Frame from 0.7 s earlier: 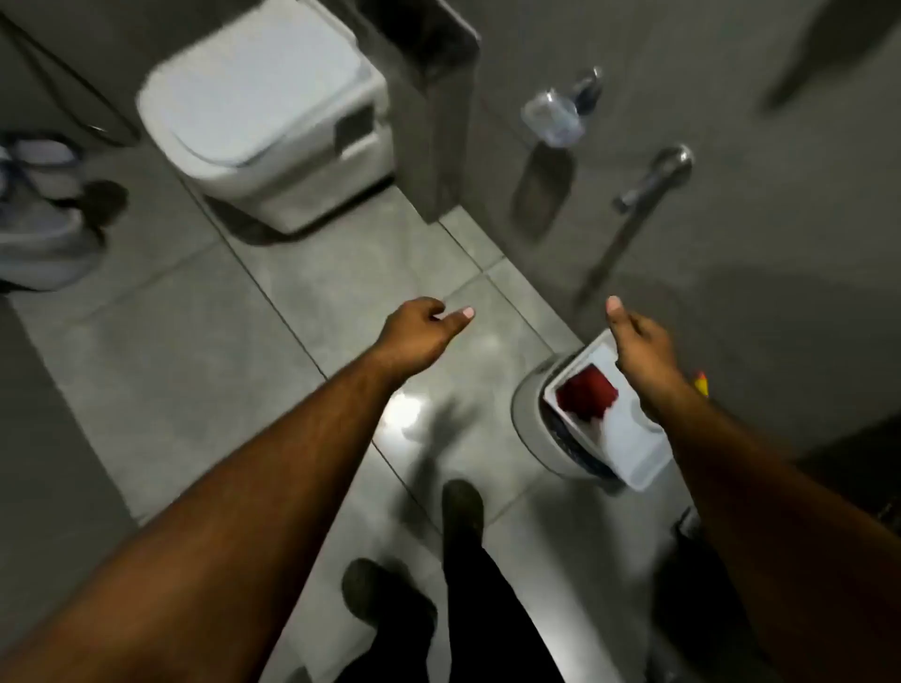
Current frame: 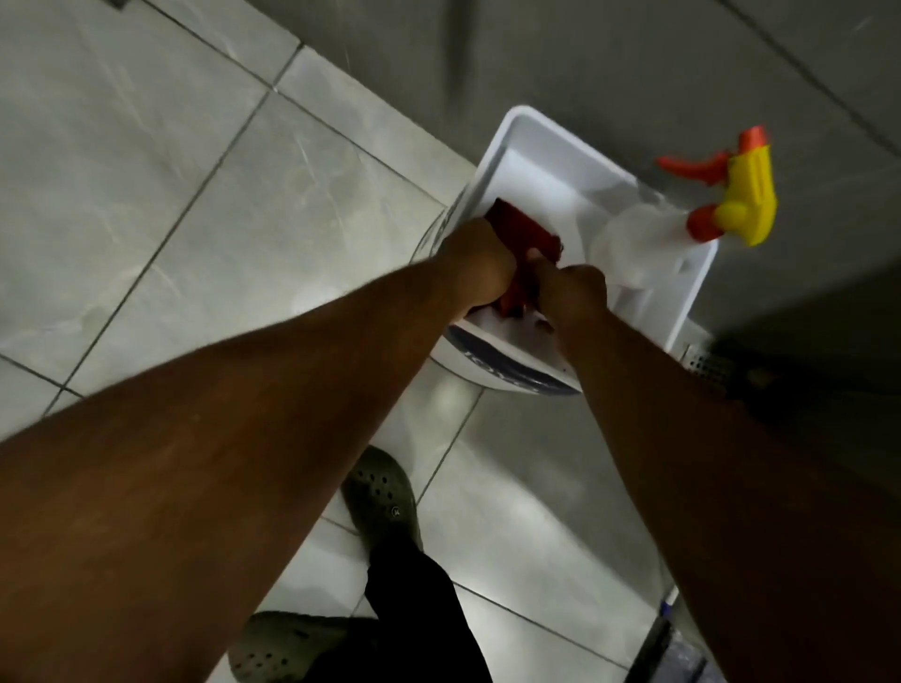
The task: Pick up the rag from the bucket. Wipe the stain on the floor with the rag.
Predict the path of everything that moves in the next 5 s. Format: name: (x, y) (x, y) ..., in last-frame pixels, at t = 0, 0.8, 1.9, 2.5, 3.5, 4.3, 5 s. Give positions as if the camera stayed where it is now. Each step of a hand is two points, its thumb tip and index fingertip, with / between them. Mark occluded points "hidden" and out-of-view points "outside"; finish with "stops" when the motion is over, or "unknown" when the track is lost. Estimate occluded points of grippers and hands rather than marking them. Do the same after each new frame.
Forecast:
red rag: (520, 251) (316, 293) (95, 528) (54, 496) (31, 474) outside outside
left hand: (510, 254)/(493, 243) (268, 320)/(271, 301) (59, 593)/(14, 593) (68, 592)/(6, 609) (64, 612)/outside (69, 607)/outside (60, 612)/outside
right hand: (528, 250)/(535, 279) (368, 255)/(356, 245) (108, 502)/(108, 468) (71, 521)/(76, 464) (67, 486)/(59, 431) (50, 571)/(15, 528) outside

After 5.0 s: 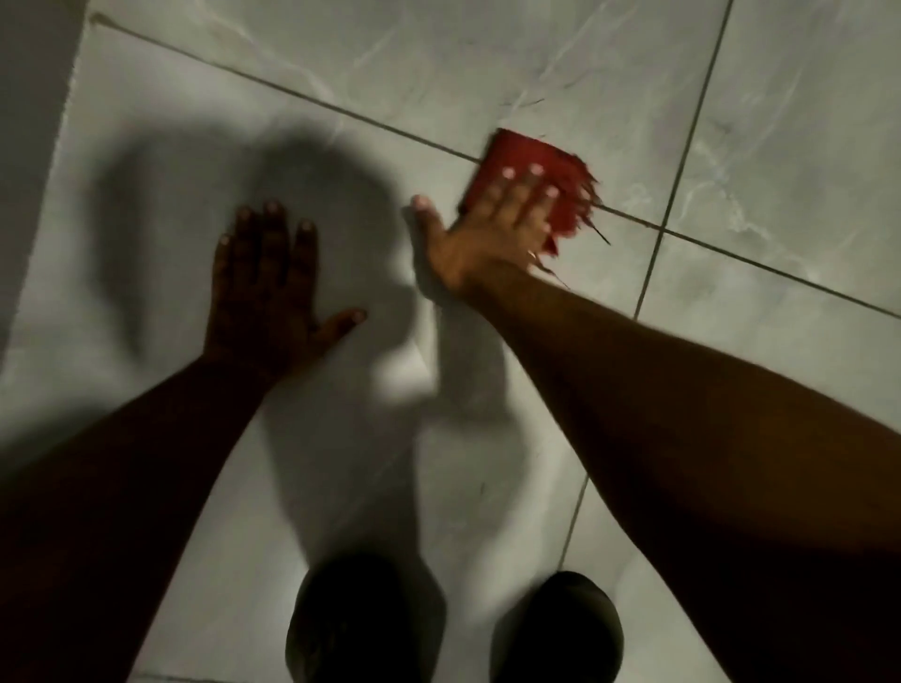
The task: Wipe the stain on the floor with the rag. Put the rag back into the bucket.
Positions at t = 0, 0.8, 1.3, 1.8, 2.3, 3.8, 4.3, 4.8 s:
red rag: (529, 189) (588, 200) (637, 226) (455, 184) (657, 336) (588, 370) (608, 382) outside
left hand: (357, 309)/(300, 222) (358, 312)/(302, 222) (355, 312)/(300, 222) (355, 310)/(300, 223) (370, 313)/(302, 220) (457, 378)/(436, 349) (594, 400)/(581, 381) outside
right hand: (419, 199)/(511, 175) (485, 182)/(574, 182) (580, 283)/(634, 229) (352, 224)/(432, 174) (586, 343)/(648, 327) (578, 383)/(599, 349) (626, 387)/(626, 395) outside

